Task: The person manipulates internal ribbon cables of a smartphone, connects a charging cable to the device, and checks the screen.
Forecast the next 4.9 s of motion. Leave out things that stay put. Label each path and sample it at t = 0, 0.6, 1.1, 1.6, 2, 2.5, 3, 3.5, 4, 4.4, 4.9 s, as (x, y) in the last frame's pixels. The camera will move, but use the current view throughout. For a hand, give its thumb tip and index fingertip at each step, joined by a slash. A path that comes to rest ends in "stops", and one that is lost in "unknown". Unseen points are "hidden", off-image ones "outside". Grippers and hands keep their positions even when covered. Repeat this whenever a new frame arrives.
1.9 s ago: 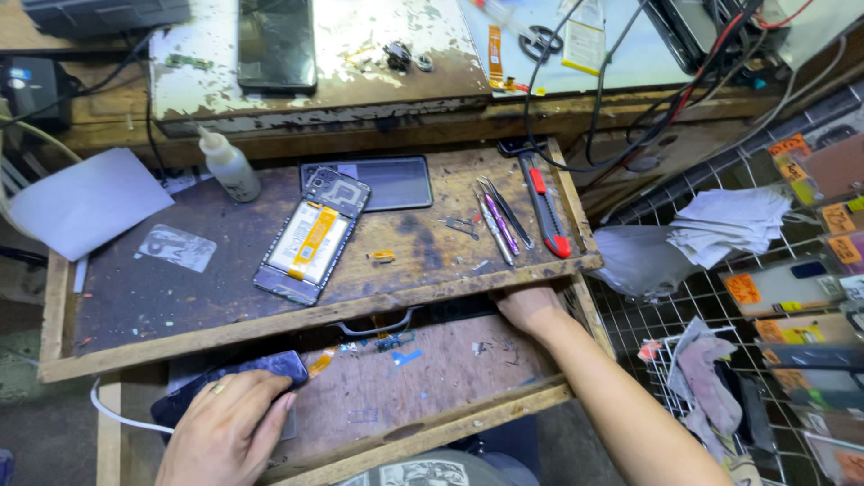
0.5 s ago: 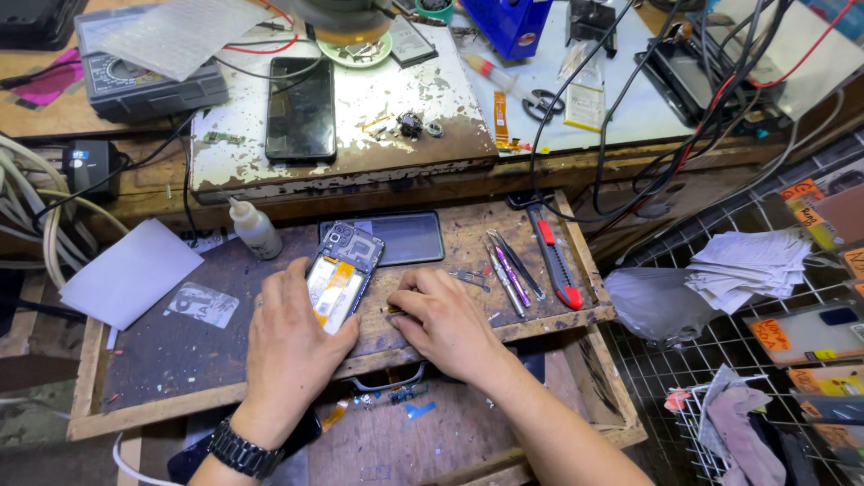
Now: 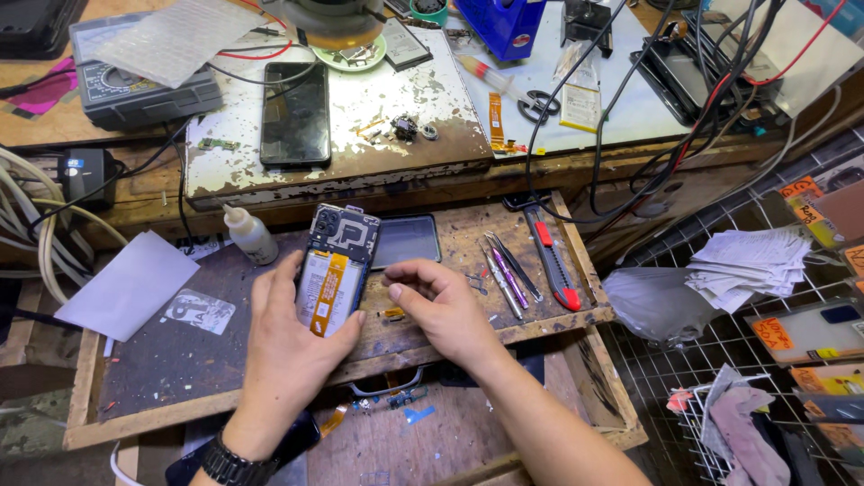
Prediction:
smartphone with back cover removed: (333, 273) (370, 327) (375, 335) (321, 364) (319, 369) (344, 372) (350, 368) (349, 372) (353, 377) stops
small orange ribbon cable: (393, 313) (393, 313) (393, 313) (393, 313) (387, 311) (390, 321) (348, 364) (342, 365) (353, 365) (349, 364) (345, 369)
left hand: (358, 315)/(294, 253) (341, 333)/(341, 311) (336, 340)/(364, 315) (313, 373)/(305, 342) (316, 384)/(299, 352) (340, 384)/(329, 357) (345, 383)/(340, 355) (341, 385)/(338, 358) (343, 383)/(339, 358) (352, 389)/(345, 358) (352, 390)/(344, 360)
right hand: (391, 287)/(384, 272) (400, 291)/(392, 283) (396, 299)/(386, 288) (418, 316)/(416, 304) (397, 319)/(401, 310) (399, 333)/(400, 336) (359, 377)/(360, 373) (351, 383)/(350, 374) (361, 371)/(358, 358) (360, 374)/(354, 356) (349, 373)/(341, 359)

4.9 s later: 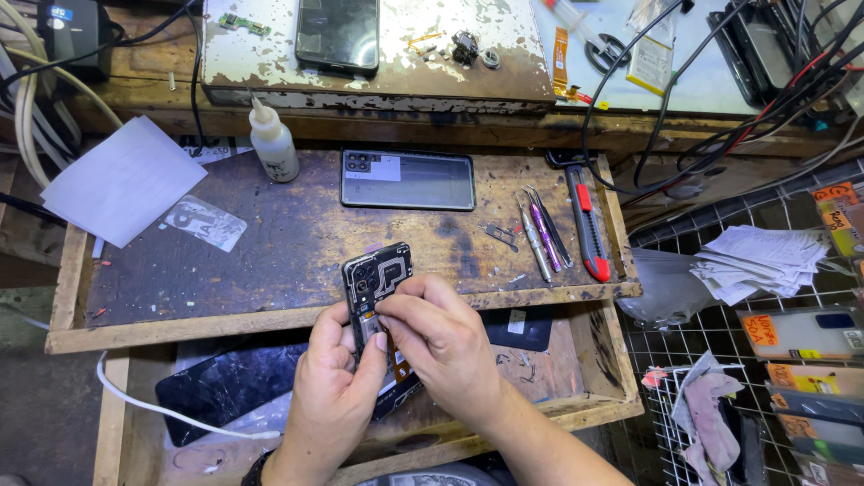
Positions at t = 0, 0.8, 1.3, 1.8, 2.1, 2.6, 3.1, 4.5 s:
smartphone with back cover removed: (383, 328) (386, 336) (386, 335) (390, 342) (392, 341) (396, 344) (396, 345) (403, 351)
left hand: (382, 338)/(375, 304) (379, 335)/(374, 303) (375, 332)/(374, 303) (376, 331)/(384, 310) (378, 331)/(386, 308) (386, 335)/(391, 315) (388, 333)/(390, 315) (388, 335)/(398, 316)
right hand: (389, 322)/(383, 306) (388, 324)/(390, 315) (384, 323)/(386, 313) (403, 306)/(410, 281) (389, 316)/(404, 262) (390, 316)/(405, 259) (390, 320)/(399, 261) (417, 298)/(418, 237)

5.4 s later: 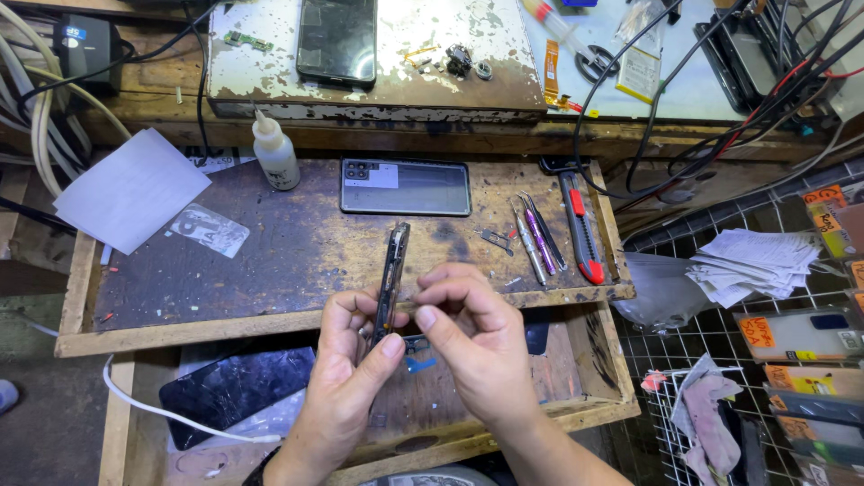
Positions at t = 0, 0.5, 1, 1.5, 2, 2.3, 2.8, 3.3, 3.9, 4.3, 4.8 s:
left hand: (395, 342)/(381, 309) (424, 354)/(379, 306) (428, 349)/(351, 265) (422, 354)/(346, 268) stops

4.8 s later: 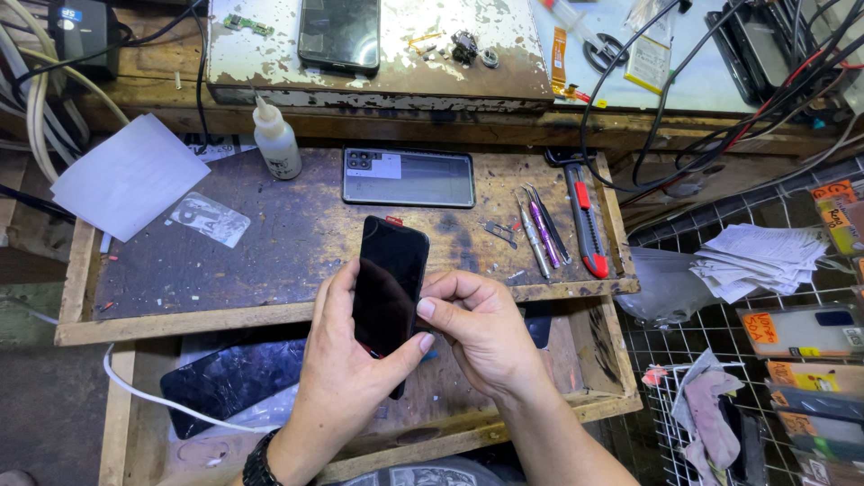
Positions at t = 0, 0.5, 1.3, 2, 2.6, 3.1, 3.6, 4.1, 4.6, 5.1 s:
left hand: (425, 344)/(354, 261) (426, 344)/(354, 260) (425, 338)/(353, 261) (423, 340)/(358, 260) (427, 343)/(358, 260) (417, 341)/(354, 256) (380, 308)/(369, 255) (420, 344)/(357, 255) stops
right hand: (426, 306)/(429, 302) (428, 306)/(429, 302) (424, 301)/(428, 300) (427, 301)/(429, 299) (430, 302)/(431, 300) (433, 291)/(435, 291) stops

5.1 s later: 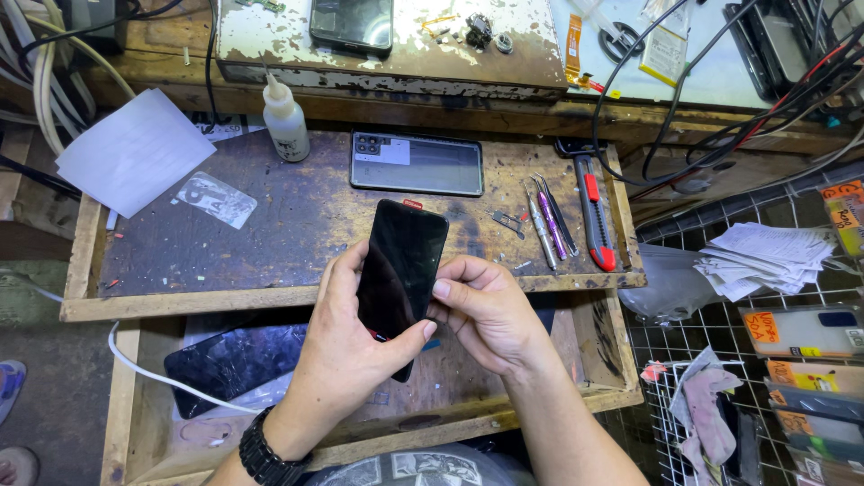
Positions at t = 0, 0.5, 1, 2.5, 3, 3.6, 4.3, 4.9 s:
left hand: (426, 330)/(370, 241) (424, 328)/(370, 242) (424, 327)/(370, 240) (424, 326)/(369, 238) (424, 326)/(371, 238) (426, 325)/(374, 242) (431, 334)/(402, 249) (430, 334)/(403, 246)

